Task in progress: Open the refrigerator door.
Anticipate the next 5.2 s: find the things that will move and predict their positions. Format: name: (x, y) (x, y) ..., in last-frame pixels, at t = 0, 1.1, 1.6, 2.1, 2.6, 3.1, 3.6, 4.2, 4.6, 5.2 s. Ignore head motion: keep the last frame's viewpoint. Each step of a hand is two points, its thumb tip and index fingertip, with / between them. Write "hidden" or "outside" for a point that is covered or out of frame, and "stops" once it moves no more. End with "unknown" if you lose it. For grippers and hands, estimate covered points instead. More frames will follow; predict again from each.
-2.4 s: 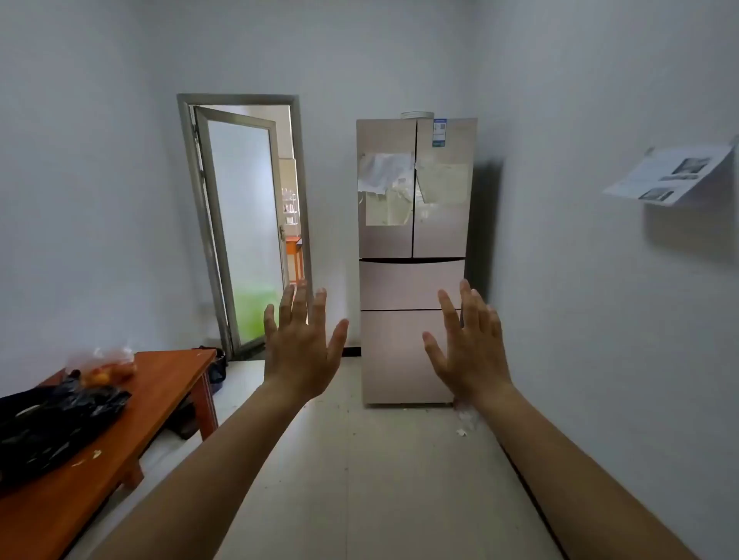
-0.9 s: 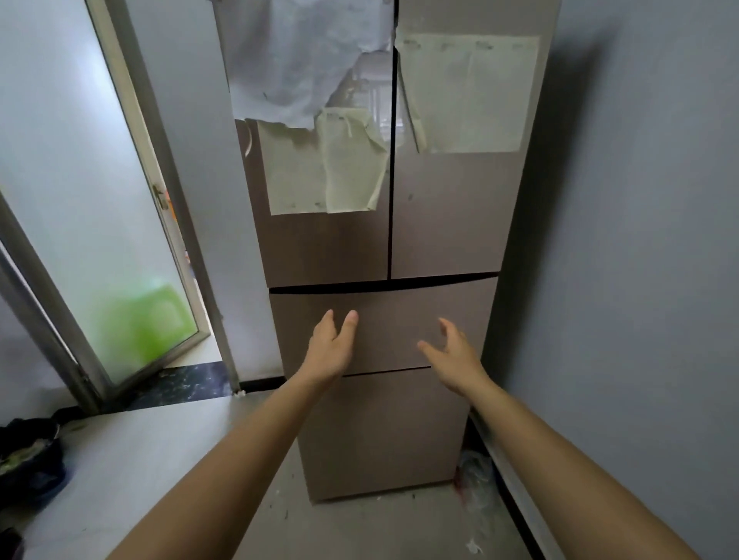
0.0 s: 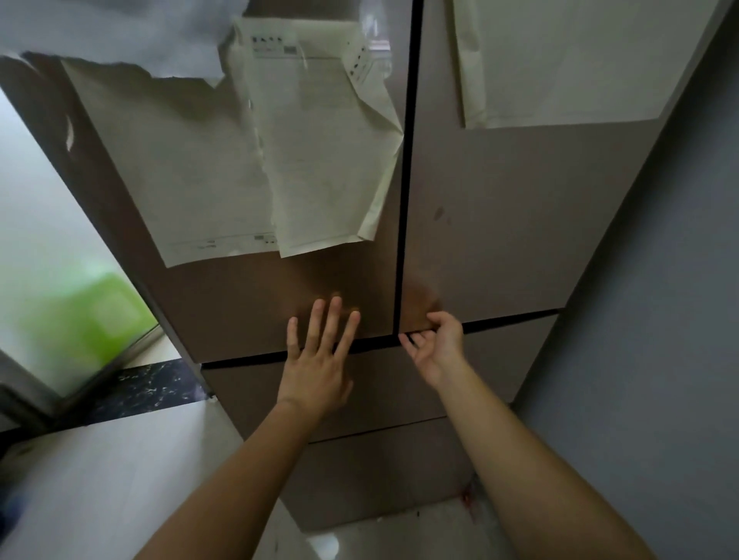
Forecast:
right upper refrigerator door: (531, 150) outside outside outside (655, 205) stops
left upper refrigerator door with papers: (248, 162) (248, 162) (248, 162) (248, 162) (248, 162) (248, 162) (248, 162) (235, 111) (252, 123) (263, 141)
left hand: (352, 374)/(348, 309) (719, 359)/(693, 363) outside outside (439, 308)/(425, 290) (277, 364)/(253, 304) (282, 359)/(260, 300) (276, 359)/(270, 294) (273, 361)/(268, 301) (257, 307)/(288, 325)
right hand: (424, 317)/(414, 311) (727, 429)/(691, 416) outside outside (523, 330)/(521, 308) (374, 286)/(393, 267) (381, 321)/(397, 273) (368, 240)/(389, 222) (368, 268)/(389, 277) (367, 263)/(388, 261)

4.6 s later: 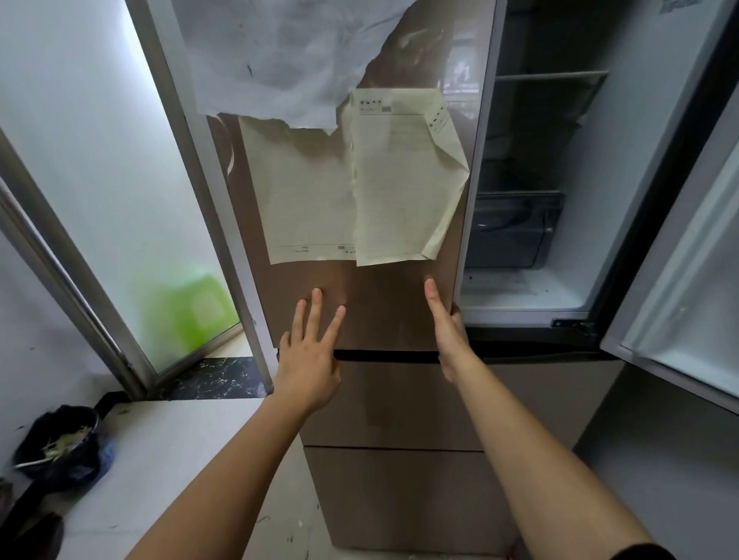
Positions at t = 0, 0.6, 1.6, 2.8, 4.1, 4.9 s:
left upper refrigerator door with papers: (346, 156) (343, 172) (344, 162) (297, 222) (66, 195) (45, 307)
left hand: (337, 353)/(340, 300) (331, 304)/(352, 327) (333, 304)/(366, 325) (255, 388)/(289, 369) (47, 400)/(27, 364) outside
right hand: (429, 281)/(448, 295) (428, 276)/(448, 280) (424, 242)/(445, 229) (409, 390)/(405, 358) (191, 444)/(201, 373) outside

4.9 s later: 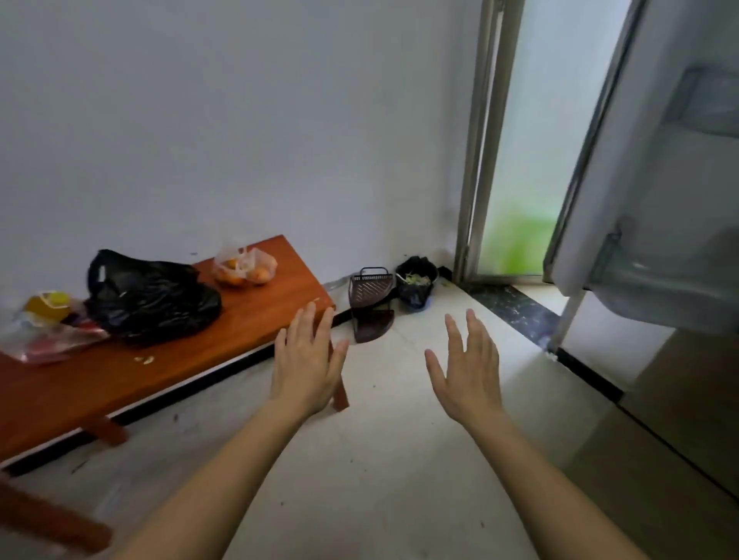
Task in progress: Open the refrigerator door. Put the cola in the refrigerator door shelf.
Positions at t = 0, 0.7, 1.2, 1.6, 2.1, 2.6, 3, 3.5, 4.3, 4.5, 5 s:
red cola can: hidden (52, 344) (52, 344) (52, 344) (52, 344) (61, 345) (68, 352) (37, 339) (89, 298) (144, 316) (349, 379)
red cola can: hidden (98, 329) (98, 329) (98, 329) (98, 329) (94, 336) (92, 336) (86, 326) (145, 320) (205, 350) (413, 450)
left hand: (343, 337)/(327, 308) (24, 346)/(8, 330) (16, 317)/(2, 303) (31, 325)/(46, 318) (30, 342)/(37, 334) (51, 337)/(53, 337) (60, 355)/(57, 346) (37, 334)/(35, 330) (78, 290)/(82, 268) (129, 296)/(139, 275) (340, 341)/(361, 365)
right hand: (432, 350)/(451, 319) (135, 337)/(145, 306) (85, 299)/(90, 283) (67, 309)/(64, 306) (77, 326)/(91, 317) (87, 335)/(95, 319) (73, 339)/(95, 323) (59, 333)/(85, 311) (104, 326)/(149, 305) (167, 357)/(209, 337) (390, 442)/(428, 464)

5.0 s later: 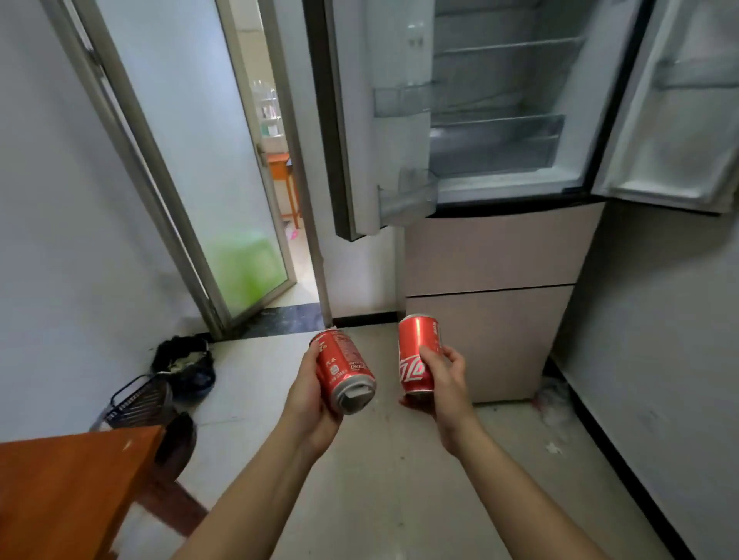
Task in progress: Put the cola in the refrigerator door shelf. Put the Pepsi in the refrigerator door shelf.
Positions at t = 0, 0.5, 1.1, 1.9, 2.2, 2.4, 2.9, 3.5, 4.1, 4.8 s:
red cola can: (343, 371) (456, 230) (426, 155) (397, 188) (393, 192) (393, 192) (389, 192) (389, 192) hidden hidden
red cola can: (419, 356) (514, 235) (457, 154) (415, 176) (415, 185) (416, 187) (416, 187) (416, 187) hidden hidden
left hand: (323, 341)/(343, 351) (473, 216)/(455, 229) (445, 159)/(415, 141) (412, 180)/(390, 163) (404, 182)/(385, 166) (404, 178)/(381, 163) (410, 187)/(391, 172) (312, 308)/(270, 310) outside unknown
right hand: (419, 351)/(434, 347) (501, 231)/(527, 228) (463, 154)/(467, 140) (417, 173)/(410, 151) (416, 180)/(405, 159) (416, 182)/(405, 161) (434, 178)/(426, 159) (355, 272)/(346, 238) outside outside

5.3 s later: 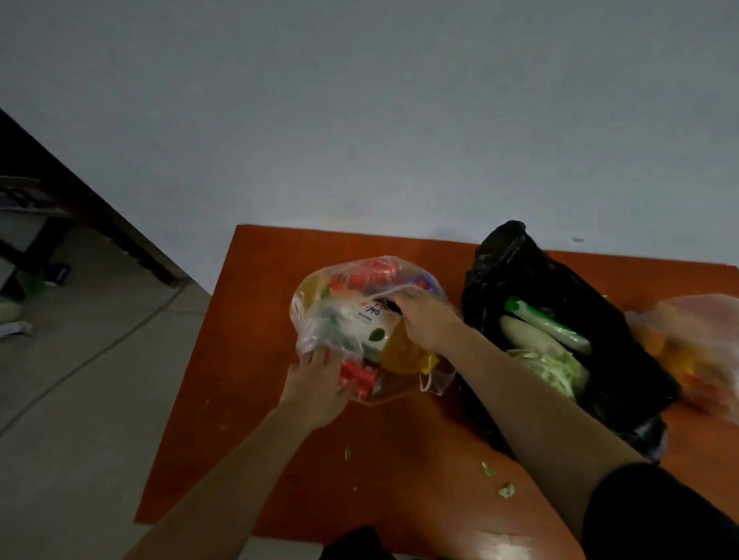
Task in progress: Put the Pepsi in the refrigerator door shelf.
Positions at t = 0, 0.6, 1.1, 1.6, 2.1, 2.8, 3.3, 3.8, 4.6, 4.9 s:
red cola can: (357, 376) (361, 377) (355, 367) (352, 364) (345, 361) (558, 355) outside hidden hidden hidden
blue Pepsi can: (418, 286) (393, 299) (402, 303) (404, 307) (402, 298) (713, 427) outside hidden hidden hidden
left hand: (356, 378)/(340, 352) (383, 392)/(347, 340) (355, 398)/(380, 351) (362, 405)/(372, 360) (370, 381)/(340, 348) (594, 362)/(560, 300) outside unknown
right hand: (412, 316)/(389, 293) (406, 308)/(397, 277) (418, 306)/(409, 281) (424, 311)/(409, 281) (397, 319)/(408, 281) (718, 428)/outside unknown

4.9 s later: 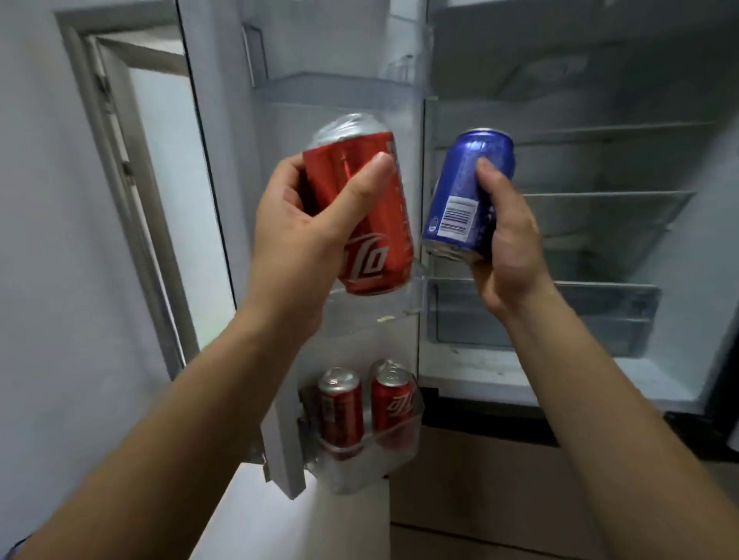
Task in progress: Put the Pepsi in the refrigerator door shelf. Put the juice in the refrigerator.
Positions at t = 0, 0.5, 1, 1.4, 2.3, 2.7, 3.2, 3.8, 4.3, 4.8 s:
red cola can: (360, 208) (336, 241) (334, 259) (338, 257) hidden hidden hidden hidden hidden hidden
blue Pepsi can: (468, 196) (380, 241) (383, 252) (388, 254) hidden hidden hidden hidden hidden hidden
left hand: (378, 173)/(349, 163) (361, 214)/(321, 179) (353, 233)/(316, 208) (343, 244)/(301, 202) unknown
right hand: (471, 173)/(455, 177) (361, 233)/(383, 205) (372, 241)/(389, 210) (383, 249)/(406, 209) outside unknown

